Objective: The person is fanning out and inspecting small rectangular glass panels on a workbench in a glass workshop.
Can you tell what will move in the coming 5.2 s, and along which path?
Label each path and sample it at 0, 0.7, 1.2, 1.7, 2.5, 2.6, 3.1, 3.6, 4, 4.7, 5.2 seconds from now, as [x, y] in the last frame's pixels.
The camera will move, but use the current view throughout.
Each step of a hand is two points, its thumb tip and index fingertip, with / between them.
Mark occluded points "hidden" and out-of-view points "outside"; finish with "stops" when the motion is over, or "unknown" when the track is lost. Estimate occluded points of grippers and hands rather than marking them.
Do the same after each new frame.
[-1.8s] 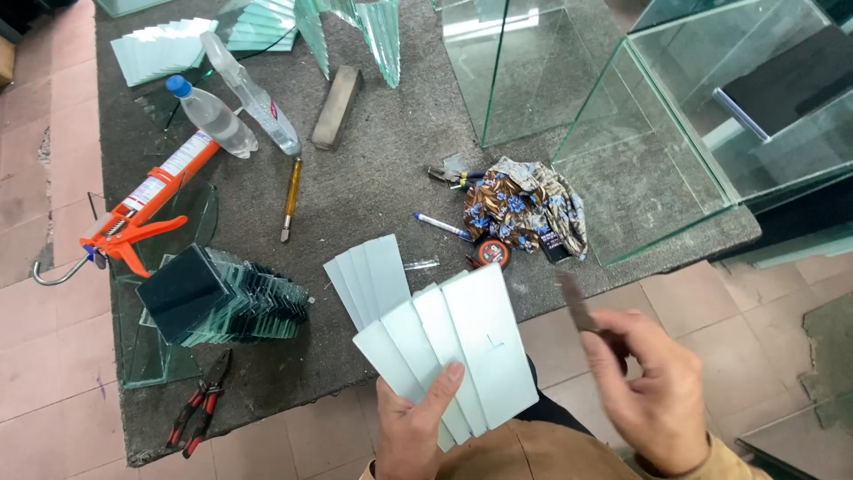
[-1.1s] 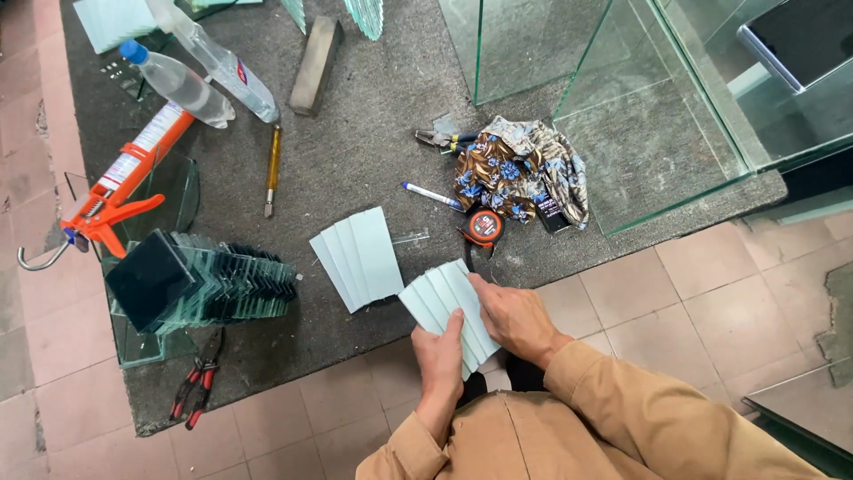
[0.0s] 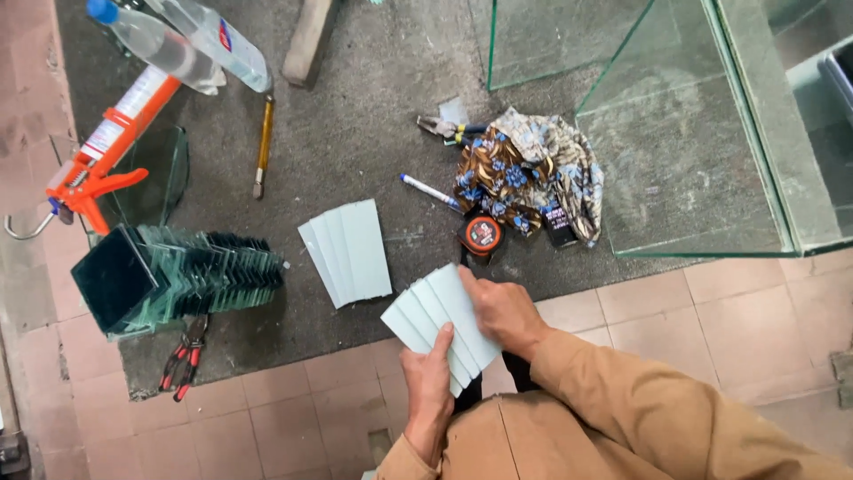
fanned stack of pale glass panels: [441, 324] [431, 356] [470, 338] [488, 320] [512, 342] [511, 346] [468, 387] outside [407, 474] [476, 406] [467, 408]
left hand: [448, 325]/[439, 320] [355, 349]/[416, 316] [385, 327]/[439, 322] [438, 375]/[449, 338] [442, 376]/[467, 351] [443, 384]/[463, 358] [442, 437]/[431, 366] outside/[393, 371] outside/[391, 366] [435, 442]/[425, 387] [433, 438]/[425, 395]
right hand: [478, 306]/[461, 267] [509, 294]/[499, 277] [504, 316]/[493, 309] [526, 303]/[512, 294] [561, 327]/[538, 314] [558, 336]/[537, 321] [513, 422]/[532, 435] outside outside [527, 427]/[530, 426] [523, 399]/[507, 360]

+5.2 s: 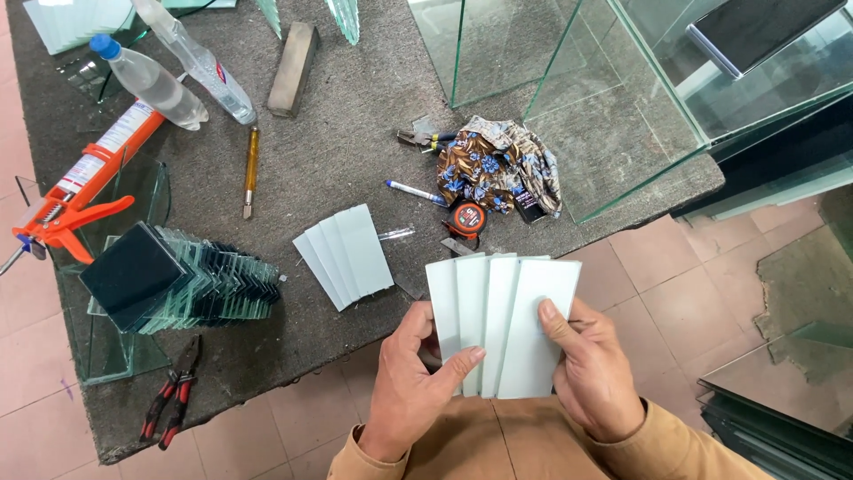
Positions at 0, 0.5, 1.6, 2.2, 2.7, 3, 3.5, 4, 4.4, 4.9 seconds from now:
fanned stack of pale glass panels: [501, 324] [493, 328] [460, 318] [442, 314] [399, 313] [370, 328] [426, 302] [432, 290] stops
thin metal blade: [458, 248] [458, 248] [458, 248] [458, 248] [458, 248] [463, 252] [499, 263] hidden hidden hidden
left hand: [481, 347]/[464, 318] [452, 329]/[455, 326] [432, 312]/[426, 302] [419, 306]/[415, 305] [394, 321]/[390, 303] [383, 338]/[355, 311] [448, 309]/[422, 306] [452, 294]/[427, 299] stops
right hand: [545, 306]/[522, 286] [543, 297]/[515, 294] [513, 287]/[487, 302] [504, 336]/[529, 375] [516, 311]/[508, 330] [477, 266]/[487, 253] [513, 287]/[508, 272] [519, 317]/[495, 295] [523, 326]/[492, 298] [522, 328]/[489, 294]

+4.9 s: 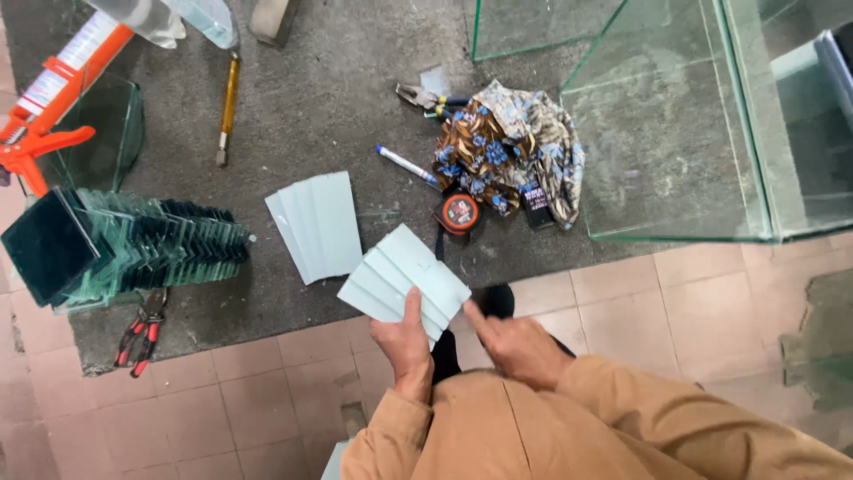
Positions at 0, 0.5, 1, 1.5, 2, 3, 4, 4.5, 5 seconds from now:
fanned stack of pale glass panels: [405, 280] [402, 281] [401, 283] [402, 282] [405, 292] [407, 314] [409, 313] [409, 312] [403, 305]
left hand: [417, 290]/[395, 287] [417, 288]/[396, 287] [416, 288]/[397, 288] [416, 290]/[398, 289] [418, 293]/[394, 290] [415, 320]/[405, 314] [415, 318]/[409, 315] [420, 316]/[399, 312] [410, 324]/[399, 308]
right hand: [493, 342]/[464, 301] [491, 331]/[469, 291] [491, 326]/[469, 287] [492, 329]/[469, 289] [489, 317]/[470, 280] [451, 300]/[431, 259] [455, 293]/[432, 254] [449, 290]/[431, 256] [462, 289]/[435, 262]

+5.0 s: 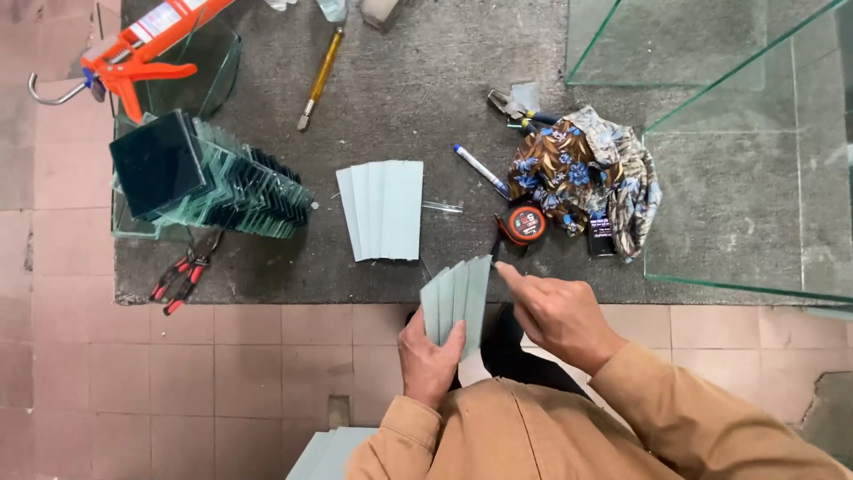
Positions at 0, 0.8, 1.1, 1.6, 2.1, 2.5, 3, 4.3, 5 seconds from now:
fanned stack of pale glass panels: [454, 303] [464, 288] [464, 287] [456, 293] [462, 330] [465, 348] [484, 368] stops
thin metal blade: hidden hidden hidden [517, 239] [530, 265] stops
left hand: [459, 323]/[448, 305] [465, 311]/[453, 311] [465, 315]/[456, 303] [455, 313]/[446, 295] [467, 334]/[453, 325] [465, 353]/[452, 339] [486, 379]/[472, 361] [493, 380]/[473, 363] [491, 390]/[471, 370]
right hand: [520, 300]/[501, 267] [521, 292]/[488, 262] [521, 292]/[489, 261] [524, 277]/[507, 253] [540, 288]/[533, 271] [548, 287]/[540, 284] [507, 294]/[504, 296] [534, 324]/[524, 325] [536, 329]/[544, 338]

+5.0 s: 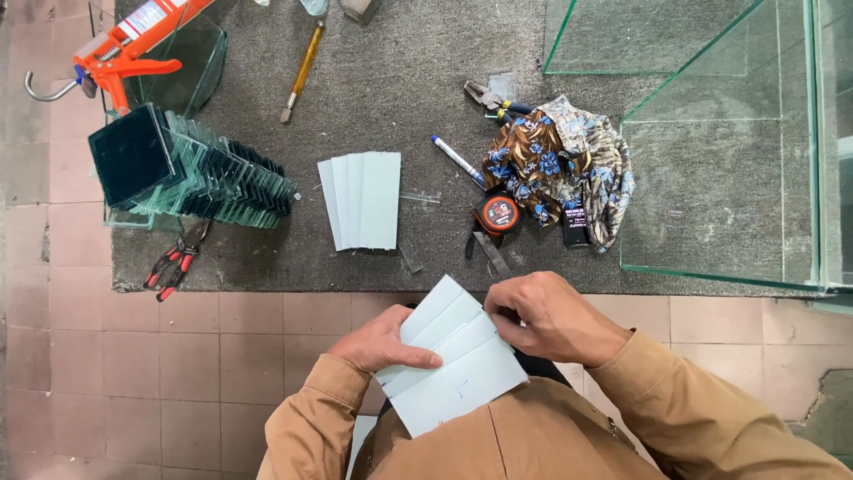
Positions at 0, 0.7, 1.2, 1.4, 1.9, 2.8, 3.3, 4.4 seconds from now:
fanned stack of pale glass panels: [449, 355] [441, 358] [416, 336] [413, 304] [430, 295] [441, 301] stops
left hand: [451, 371]/[435, 353] [444, 375]/[428, 357] [406, 336]/[408, 316] [413, 308]/[405, 296] [431, 305]/[422, 308] [439, 317]/[434, 295] stops
right hand: [497, 313]/[504, 322] [504, 298]/[496, 305] [496, 265]/[512, 256] [500, 268]/[512, 265] [490, 271]/[496, 275] [508, 298]/[487, 262] [491, 299]/[477, 275] [485, 290]/[480, 283]

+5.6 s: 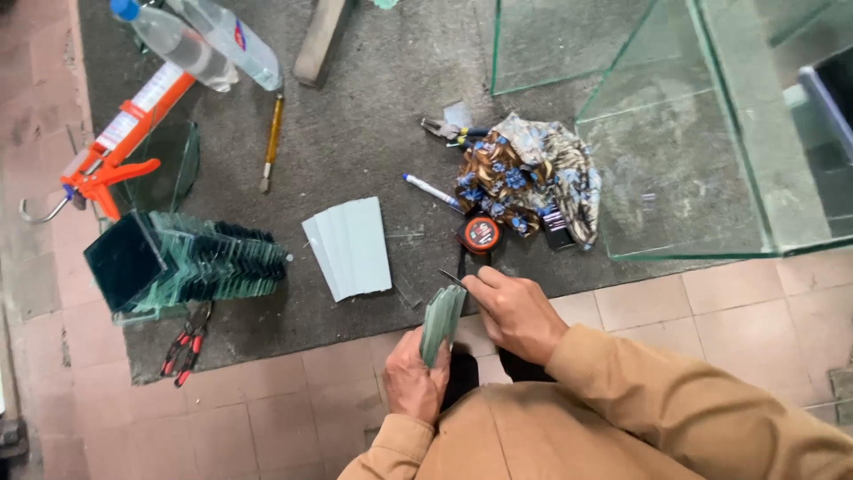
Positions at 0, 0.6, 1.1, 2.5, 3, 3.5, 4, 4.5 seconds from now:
fanned stack of pale glass panels: [441, 324] [440, 324] [440, 324] [443, 322] [438, 319] [426, 334] [432, 335] [418, 248]
thin metal blade: [452, 277] [447, 281] [445, 285] hidden hidden [490, 267] [498, 281] hidden
left hand: [442, 337]/[440, 338] [441, 339]/[437, 340] [444, 336]/[439, 334] [442, 338]/[440, 331] [441, 335]/[433, 345] [431, 336]/[422, 335] [388, 323]/[410, 314] [370, 342]/[377, 343]
right hand: [490, 307]/[473, 294] [482, 304]/[472, 297] [481, 311]/[462, 293] [496, 301]/[482, 296] [498, 307]/[476, 291] [517, 282]/[509, 271] [468, 325]/[460, 328] [446, 260]/[439, 251]

